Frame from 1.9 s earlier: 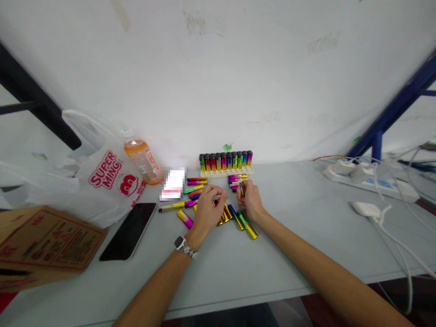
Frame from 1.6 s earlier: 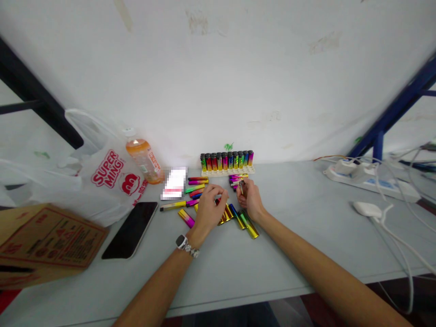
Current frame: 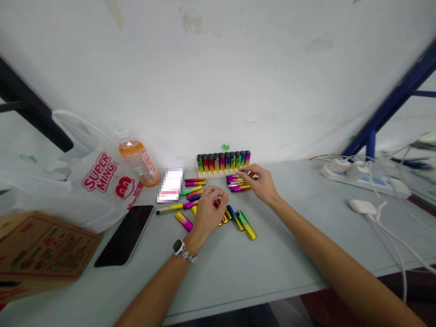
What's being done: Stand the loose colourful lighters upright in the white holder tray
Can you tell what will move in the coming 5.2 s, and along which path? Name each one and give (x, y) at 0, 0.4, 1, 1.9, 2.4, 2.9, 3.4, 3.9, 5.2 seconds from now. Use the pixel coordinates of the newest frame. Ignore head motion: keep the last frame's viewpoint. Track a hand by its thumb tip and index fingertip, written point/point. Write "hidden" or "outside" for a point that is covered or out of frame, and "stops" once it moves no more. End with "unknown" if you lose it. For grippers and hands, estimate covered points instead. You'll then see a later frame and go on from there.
green-gold lighter: (249, 174) (245, 160) stops
magenta-gold lighter: (240, 188) (240, 188) (240, 188) (235, 189) (237, 189) (241, 186) (238, 186) (239, 188) (250, 158)
right hand: (239, 172)/(240, 173) (244, 158)/(247, 159) (244, 156)/(244, 158) (234, 192)/(237, 190) (233, 177)/(233, 178) (240, 175)/(238, 191) (230, 179)/(232, 184) (231, 187)/(234, 193) (249, 159)/(250, 158)

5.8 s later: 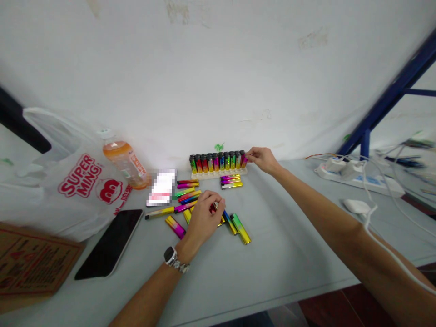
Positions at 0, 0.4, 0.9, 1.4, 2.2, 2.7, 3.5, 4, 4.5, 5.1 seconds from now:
gold lighter: (232, 185) (232, 185) (228, 188) (233, 185) (236, 187) (236, 189) (222, 175) (192, 169) stops
left hand: (224, 200)/(223, 208) (224, 200)/(223, 208) (223, 199)/(223, 207) (221, 199)/(222, 207) (221, 199)/(221, 207) (222, 200)/(222, 208) (218, 200)/(218, 207) (207, 208)/(206, 215) stops
right hand: (245, 157)/(245, 157) (244, 161)/(242, 154) (227, 191)/(228, 189) (231, 173)/(231, 189) (227, 182)/(234, 197) (228, 187)/(233, 197) (213, 178)/(213, 174) (187, 169)/(185, 168) (187, 168)/(188, 166) (193, 189)/(194, 184)

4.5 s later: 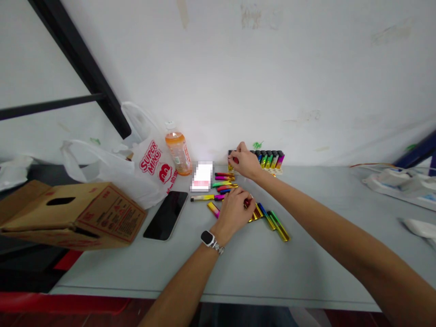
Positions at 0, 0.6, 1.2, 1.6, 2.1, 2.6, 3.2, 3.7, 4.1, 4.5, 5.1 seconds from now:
red-gold lighter: (224, 174) (228, 176) (264, 180) (270, 184) (268, 186) (270, 185) (270, 184) (257, 174) (238, 162) stops
left hand: (254, 199)/(252, 206) (251, 198)/(249, 204) (256, 197)/(253, 205) (262, 188)/(258, 196) (260, 193)/(257, 202) (259, 192)/(256, 201) (259, 192)/(255, 201) (259, 195)/(255, 203) stops
right hand: (231, 160)/(231, 158) (234, 179)/(233, 176) (262, 178)/(261, 180) (273, 171)/(268, 188) (272, 172)/(268, 188) (262, 178)/(267, 185) (264, 179)/(267, 182) (255, 171)/(256, 166) (238, 160)/(239, 159) stops

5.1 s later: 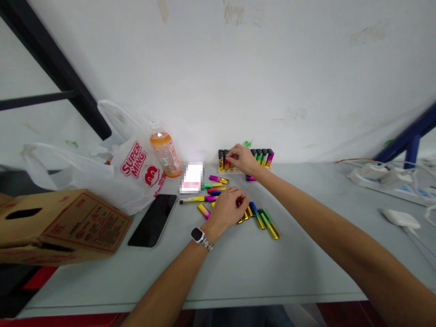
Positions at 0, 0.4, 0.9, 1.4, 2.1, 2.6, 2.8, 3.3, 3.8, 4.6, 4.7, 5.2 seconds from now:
magenta-gold lighter: hidden hidden (253, 184) (256, 185) (260, 183) (261, 183) (261, 183) (262, 180) (241, 168) (232, 162) stops
left hand: (248, 197)/(243, 206) (249, 197)/(245, 206) (249, 196)/(245, 205) (249, 195)/(245, 204) (249, 195)/(245, 204) (248, 195)/(245, 203) (248, 195)/(244, 203) (248, 195)/(244, 204) (248, 196)/(243, 205) (247, 220)/(240, 197) (251, 221)/(243, 196) (254, 206)/(245, 197)
right hand: (228, 159)/(227, 160) (243, 172)/(237, 164) (251, 185)/(253, 184) (253, 172)/(250, 171) (260, 171)/(258, 186) (251, 177)/(256, 182) (250, 179)/(256, 184) (253, 177)/(255, 176) (239, 164)/(241, 161) (232, 160)/(233, 160) stops

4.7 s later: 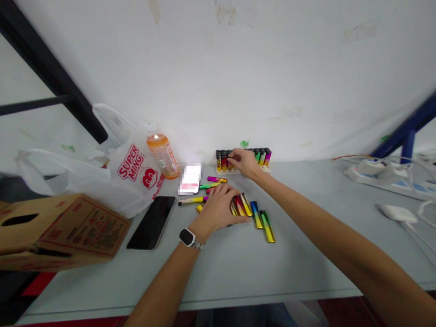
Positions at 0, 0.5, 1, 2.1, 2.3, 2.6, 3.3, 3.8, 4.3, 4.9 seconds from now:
gold lighter: hidden hidden hidden hidden hidden hidden (225, 188) (234, 184) (235, 189) (236, 195)
yellow-magenta lighter: (200, 209) (204, 209) hidden hidden hidden hidden (225, 209) (225, 209) hidden hidden
left hand: (250, 221)/(241, 196) (252, 205)/(244, 196) (239, 213)/(225, 194) (255, 203)/(242, 184) (256, 201)/(244, 184) (238, 192)/(238, 187) (219, 192)/(220, 187) (235, 179)/(231, 180) unknown
right hand: (229, 160)/(230, 161) (230, 159)/(229, 160) (229, 162)/(228, 163) (232, 160)/(231, 162) (232, 160)/(230, 161) (235, 168)/(230, 160) (237, 185)/(235, 186) (242, 189)/(239, 183) (246, 182)/(244, 182) (246, 183)/(243, 185)

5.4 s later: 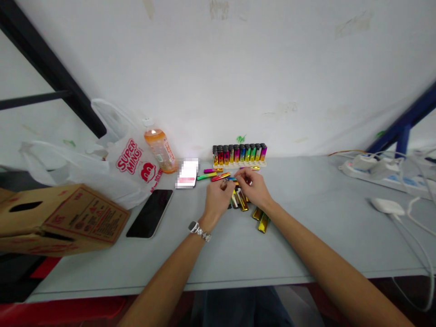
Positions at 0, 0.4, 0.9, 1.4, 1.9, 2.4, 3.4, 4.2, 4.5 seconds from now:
gold lighter: (224, 184) (224, 182) (234, 177) (230, 157) stops
purple-gold lighter: hidden hidden hidden (232, 185) (232, 185) (229, 184) (223, 175) (220, 183) (220, 184)
left hand: (232, 181)/(225, 194) (231, 177)/(230, 191) (230, 177)/(234, 178) (227, 180)/(226, 180) (226, 183)/(227, 183) (218, 183)/(223, 181) (226, 171)/(226, 173) (229, 176)/(224, 190) (229, 176)/(224, 191)
right hand: (237, 177)/(236, 178) (235, 172)/(237, 185) (230, 178)/(234, 176) (234, 155)/(233, 154) (233, 156)/(231, 152) (236, 185)/(232, 182) (236, 182)/(235, 182) (236, 183)/(238, 190) (236, 183)/(238, 190)

